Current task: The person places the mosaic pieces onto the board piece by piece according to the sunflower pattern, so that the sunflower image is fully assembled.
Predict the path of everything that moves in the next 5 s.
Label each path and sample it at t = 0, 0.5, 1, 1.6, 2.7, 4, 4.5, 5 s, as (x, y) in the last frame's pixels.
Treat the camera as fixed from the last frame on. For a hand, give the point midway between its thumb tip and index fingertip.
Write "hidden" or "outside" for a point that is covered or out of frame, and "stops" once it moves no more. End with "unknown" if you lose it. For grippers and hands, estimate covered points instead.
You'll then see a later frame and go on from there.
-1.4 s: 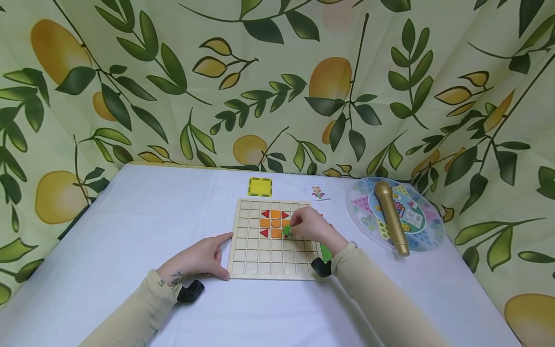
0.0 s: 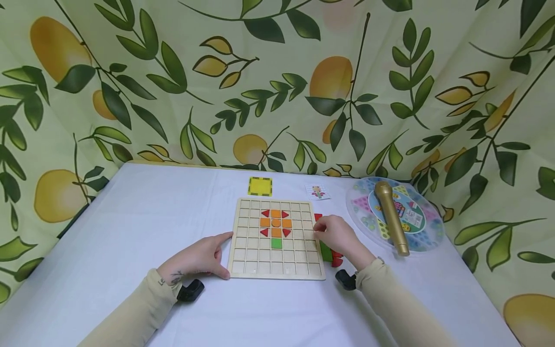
green square tile: (323, 245) (325, 245) (325, 246) (293, 246) (277, 254) stops
green square tile: (327, 254) (327, 254) (327, 254) (327, 254) hidden (308, 245) (280, 267) (277, 267)
right hand: (316, 237) (330, 252) (329, 251) (297, 246) (297, 239) (308, 247) (283, 266) (280, 269)

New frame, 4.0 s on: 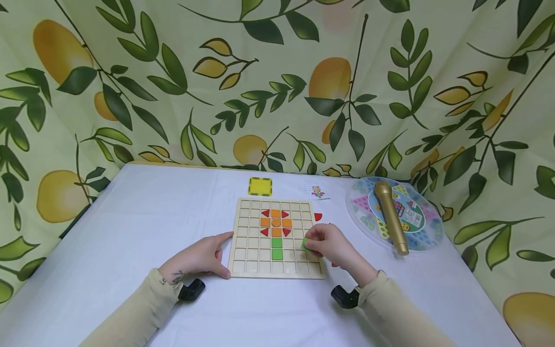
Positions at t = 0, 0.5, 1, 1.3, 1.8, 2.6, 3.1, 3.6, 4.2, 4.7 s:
green square tile: (308, 244) (280, 266) stops
red quarter-circle tile: (330, 228) (330, 228) (330, 228) (330, 228) (329, 228) (328, 228) (289, 241) stops
right hand: (307, 247) (283, 265) (280, 268) (288, 253) (333, 229) (331, 230) (293, 242) (289, 246) (315, 216) (321, 221)

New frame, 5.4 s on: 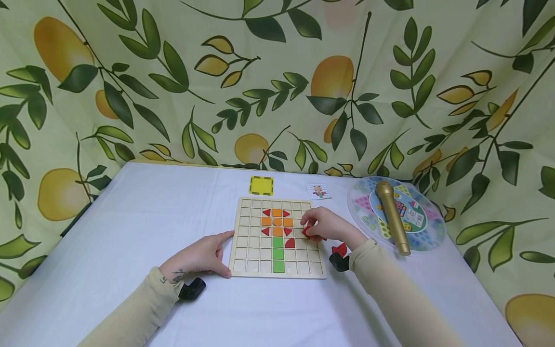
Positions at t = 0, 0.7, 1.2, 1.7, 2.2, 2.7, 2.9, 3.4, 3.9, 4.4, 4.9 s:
red quarter-circle tile: (306, 232) (301, 245) stops
red quarter-circle tile: (323, 235) (323, 235) (323, 235) (323, 235) (323, 235) (323, 235) (323, 235) (322, 233) (301, 238) (291, 254) (289, 253)
right hand: (307, 231) (300, 243) (299, 244) (300, 242) (301, 243) (319, 225) (325, 234) (326, 237) (302, 235) (289, 251) (290, 251)

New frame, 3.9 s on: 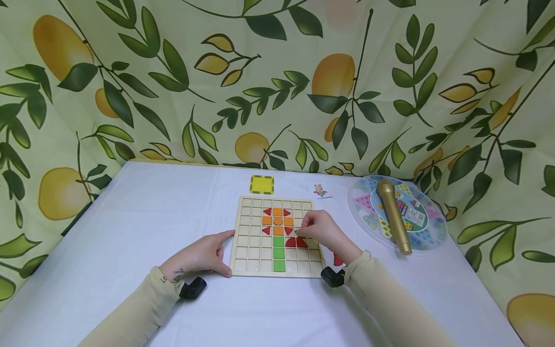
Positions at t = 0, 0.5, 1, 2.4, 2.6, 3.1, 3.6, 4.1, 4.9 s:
red quarter-circle tile: (302, 237) (291, 253) stops
red quarter-circle tile: (343, 247) (343, 247) (343, 247) (343, 247) (343, 247) (343, 247) (347, 247) (308, 233) (268, 239)
right hand: (302, 234) (290, 250) (290, 250) (294, 252) (311, 236) (351, 250) (351, 253) (302, 225) (267, 238)

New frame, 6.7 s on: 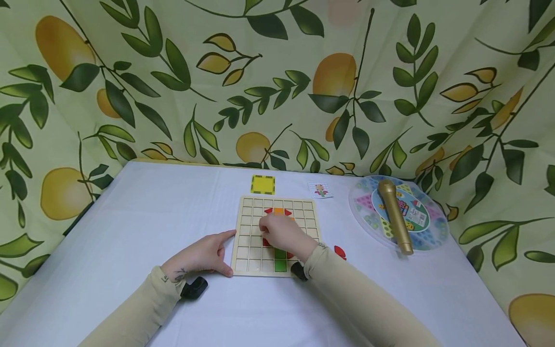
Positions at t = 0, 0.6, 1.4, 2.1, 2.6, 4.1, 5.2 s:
red quarter-circle tile: (339, 252) (339, 252) (318, 234) (257, 240) stops
red quarter-circle tile: (342, 257) (342, 257) (342, 257) hidden hidden (340, 260) (269, 252)
right hand: (266, 236) (329, 239) (320, 240) (258, 239) (256, 245) (341, 265) (271, 252)

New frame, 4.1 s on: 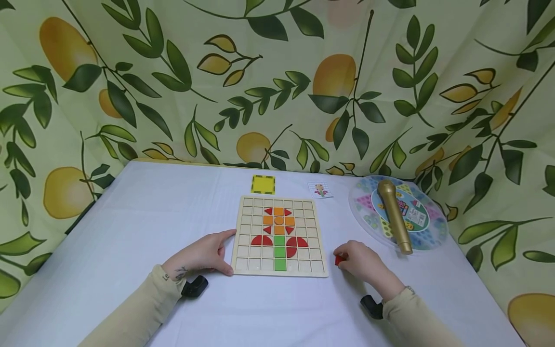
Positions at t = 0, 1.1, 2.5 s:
red quarter-circle tile: (339, 259) (269, 251) (268, 252)
right hand: (341, 265) (271, 251) (269, 255)

